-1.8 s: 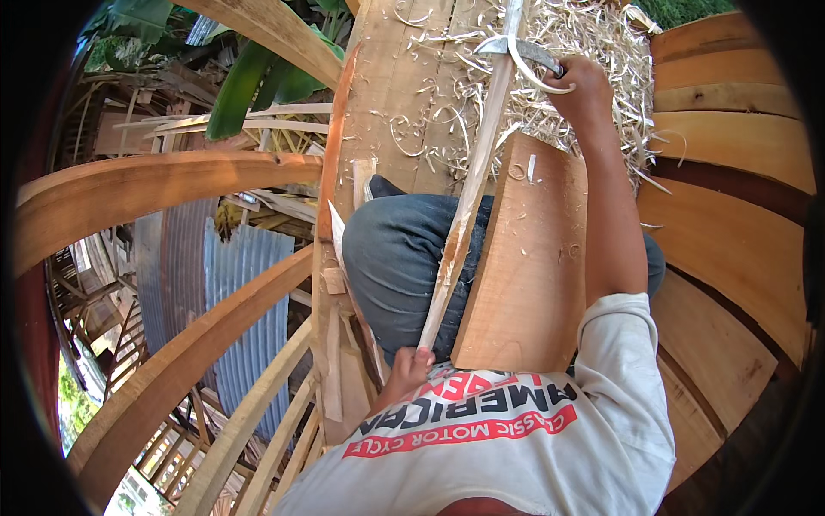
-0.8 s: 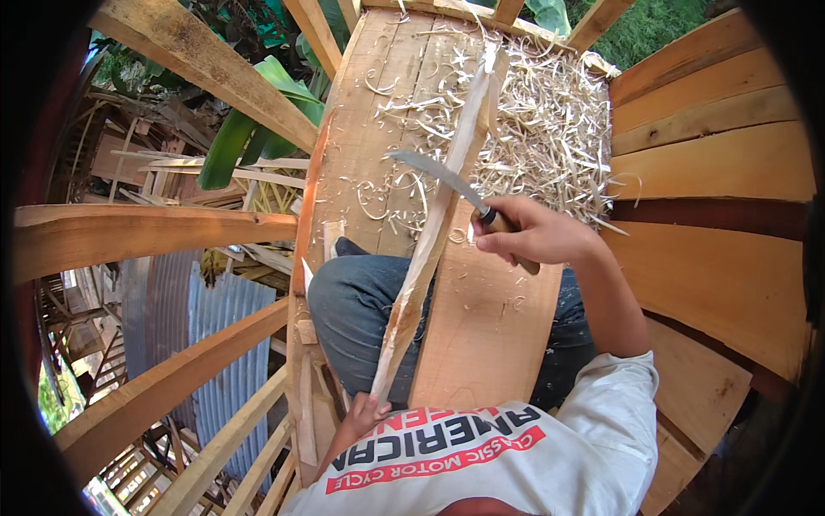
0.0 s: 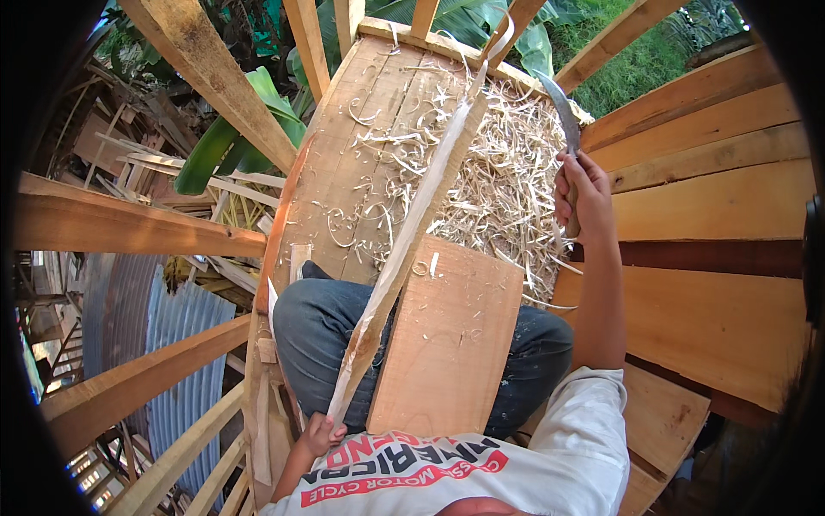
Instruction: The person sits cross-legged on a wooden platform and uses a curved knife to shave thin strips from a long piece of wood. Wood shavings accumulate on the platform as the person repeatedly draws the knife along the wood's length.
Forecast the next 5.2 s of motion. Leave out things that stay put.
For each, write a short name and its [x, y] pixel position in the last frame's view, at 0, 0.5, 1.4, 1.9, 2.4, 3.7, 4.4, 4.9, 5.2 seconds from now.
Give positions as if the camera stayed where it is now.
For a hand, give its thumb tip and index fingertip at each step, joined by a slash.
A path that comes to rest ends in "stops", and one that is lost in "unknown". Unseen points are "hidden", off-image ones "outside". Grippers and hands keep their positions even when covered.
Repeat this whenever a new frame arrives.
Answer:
curved knife with wooden handle: [571, 142] [485, 158] [489, 166] [550, 125] [528, 209] [469, 157] [492, 153] [504, 139] [497, 160]
right hand: [568, 157]/[561, 163] [498, 191]/[496, 190] [508, 191]/[501, 197] [550, 138]/[541, 141] [525, 231]/[524, 236] [490, 185]/[497, 176] [506, 172]/[513, 165] [515, 159]/[525, 159] [510, 186]/[522, 181]

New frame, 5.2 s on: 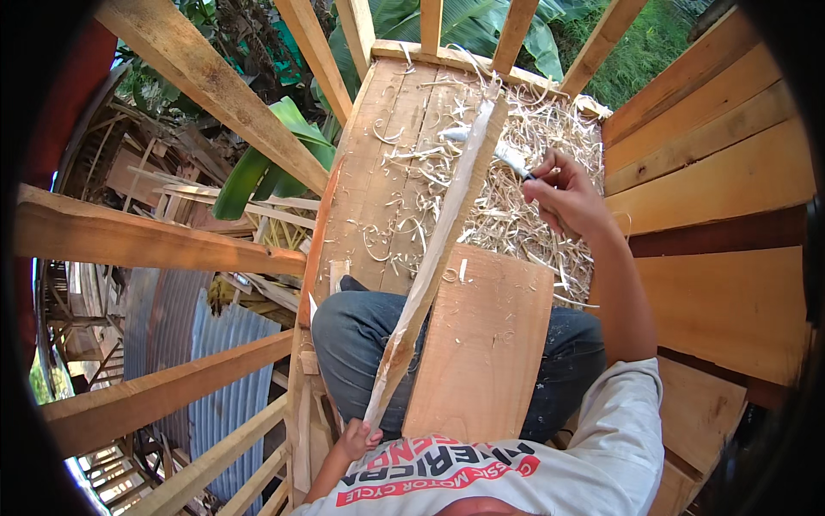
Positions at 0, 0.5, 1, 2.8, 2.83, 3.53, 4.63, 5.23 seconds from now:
curved knife with wooden handle: [513, 160] [491, 165] [540, 159] [571, 133] [562, 138] [572, 130] [512, 139] [521, 141]
long shaved wooden stick: [429, 271] [417, 269] [424, 272] [450, 266] [451, 263] [436, 264] [438, 275] [438, 276]
right hand: [528, 184]/[540, 178] [504, 189]/[521, 182] [555, 190]/[571, 183] [573, 143]/[580, 151] [567, 152]/[576, 158] [555, 156]/[567, 160] [521, 171]/[539, 172] [522, 177]/[533, 170]

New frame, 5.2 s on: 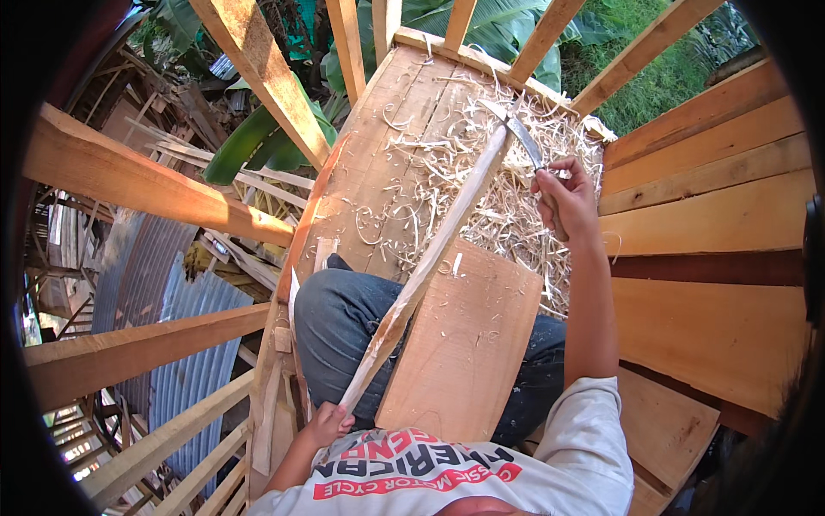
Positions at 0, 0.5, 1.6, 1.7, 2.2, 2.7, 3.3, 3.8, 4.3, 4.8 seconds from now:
curved knife with wooden handle: [534, 152] [489, 187] [586, 135] [561, 141] [523, 165] [524, 239] [534, 253] [545, 241] [529, 251] [533, 250]
long shaved wooden stick: [424, 272] [423, 270] [436, 275] [441, 270] [426, 269] [380, 267] [388, 243] [411, 289] [410, 292] [428, 294]
left hand: [341, 405]/[338, 430] [341, 406]/[339, 431] [343, 408]/[340, 433] [345, 405]/[341, 429] [339, 408]/[336, 432] [325, 399]/[329, 424] [338, 395]/[317, 400] [355, 399]/[327, 400] stops
right hand: [529, 186]/[540, 182] [516, 191]/[526, 201] [571, 156]/[572, 174] [573, 158]/[574, 175] [563, 179]/[563, 193] [517, 261]/[529, 267] [528, 269]/[528, 280] [546, 257]/[542, 272] [532, 263]/[534, 280] [534, 262]/[536, 278]

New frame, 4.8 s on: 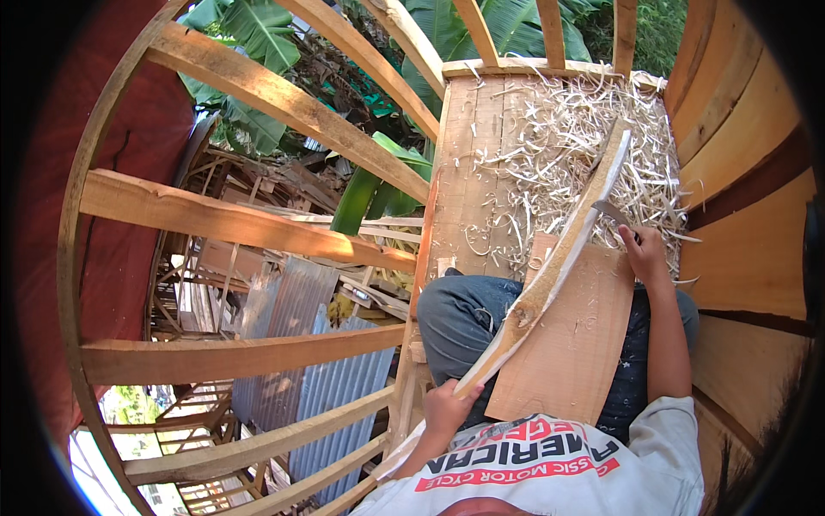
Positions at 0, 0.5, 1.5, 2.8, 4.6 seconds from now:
curved knife with wooden handle: [619, 217] [621, 211] hidden [554, 175] hidden
left hand: [483, 386]/[462, 395] [486, 391]/[453, 383] [306, 348]/[316, 245] [580, 207]/[581, 186] [502, 176]/[519, 186]
right hand: [621, 227]/[632, 244] [623, 224]/[633, 240] [651, 210]/[653, 234] [570, 216]/[602, 145] [667, 399]/[746, 320]

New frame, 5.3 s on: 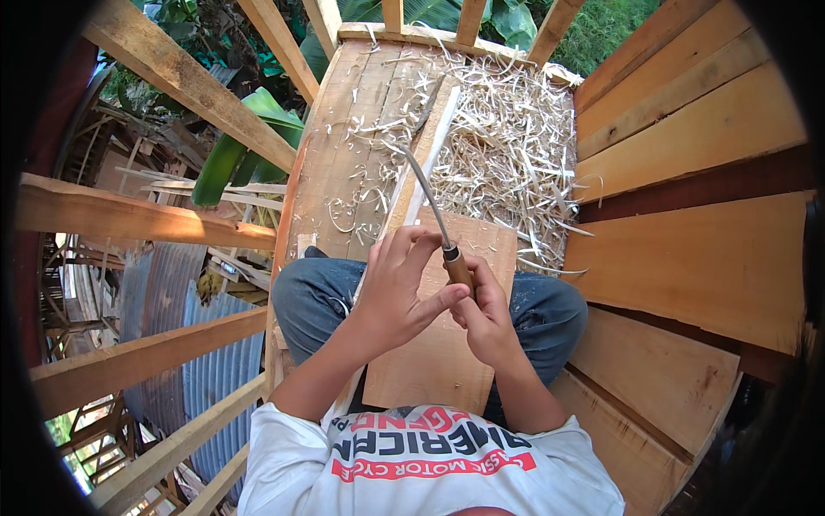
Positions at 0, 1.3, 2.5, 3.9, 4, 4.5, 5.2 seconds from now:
curved knife with wooden handle: [438, 219] [428, 288] [431, 263] [426, 277] [429, 271] [444, 205] [459, 119]
long shaved wooden stick: [385, 241] [381, 271] [390, 293] [384, 295] [381, 294] [385, 287] [378, 280]
left hand: [458, 284]/[436, 242] [336, 395]/[335, 399] [359, 403]/[345, 405] [339, 392]/[345, 403] stops
right hand: [452, 289]/[450, 265] [433, 301]/[464, 305] [434, 273]/[478, 272] [428, 292]/[471, 295] [427, 284]/[472, 285] [440, 220]/[489, 231] [452, 133]/[500, 154]

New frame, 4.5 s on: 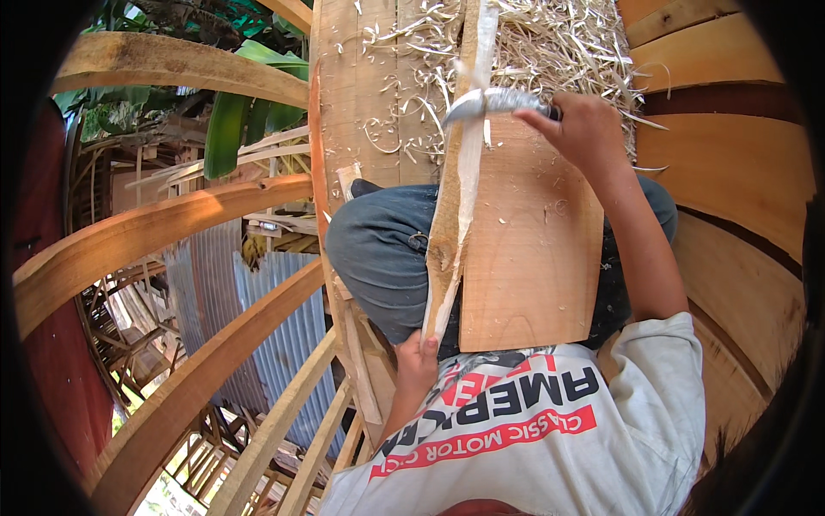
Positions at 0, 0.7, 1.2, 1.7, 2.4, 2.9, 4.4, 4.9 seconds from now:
curved knife with wooden handle: [513, 101] [504, 1] outside [515, 40] [532, 34] [543, 118] [524, 21] outside
long shaved wooden stick: [454, 206] [444, 200] [442, 183] [442, 182] [442, 180] [447, 180] [438, 172] [456, 169]
left hand: [431, 335]/[433, 345] [428, 333]/[435, 342] [423, 323]/[432, 341] [420, 326]/[429, 345] [407, 327]/[418, 347] [406, 329]/[415, 349] [407, 327]/[417, 348] [412, 334]/[420, 351]
right hand: [515, 119]/[570, 126] [503, 17]/[560, 38] [526, 11]/[562, 41] [533, 54]/[555, 52] [538, 59]/[554, 77] [579, 156]/[587, 155] [552, 67]/[560, 76] [597, 29]/[597, 53]

